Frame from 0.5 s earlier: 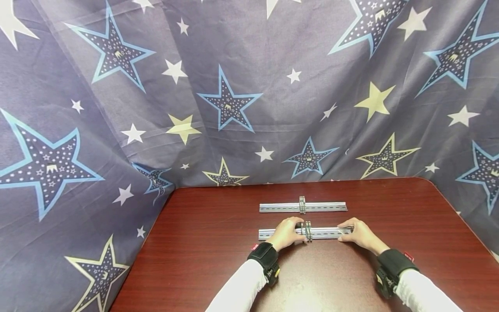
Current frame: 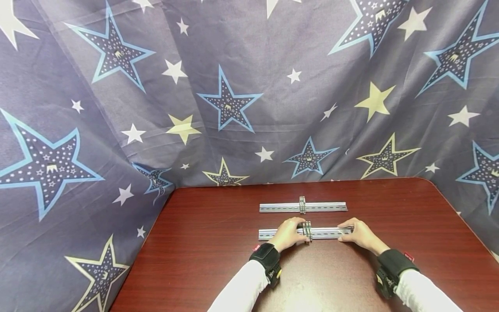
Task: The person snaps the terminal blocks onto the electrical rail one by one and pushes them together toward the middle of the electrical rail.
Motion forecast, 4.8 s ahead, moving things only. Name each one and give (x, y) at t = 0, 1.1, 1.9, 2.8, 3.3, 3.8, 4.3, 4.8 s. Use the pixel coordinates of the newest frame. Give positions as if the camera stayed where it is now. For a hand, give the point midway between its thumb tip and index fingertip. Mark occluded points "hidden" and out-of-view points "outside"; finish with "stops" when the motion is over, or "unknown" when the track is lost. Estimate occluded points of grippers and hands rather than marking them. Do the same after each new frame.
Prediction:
metal rail with terminal blocks: (307, 233) (307, 233) (307, 234) (306, 229) (305, 225) (305, 224) (305, 222) hidden
grey terminal block: (305, 231) (304, 231) (304, 231) (304, 227) (303, 223) (303, 221) (302, 220) hidden
left hand: (297, 229) (274, 231) (268, 233) (268, 229) (267, 225) stops
right hand: (327, 232) (327, 232) (327, 232) (325, 228) (324, 224) stops

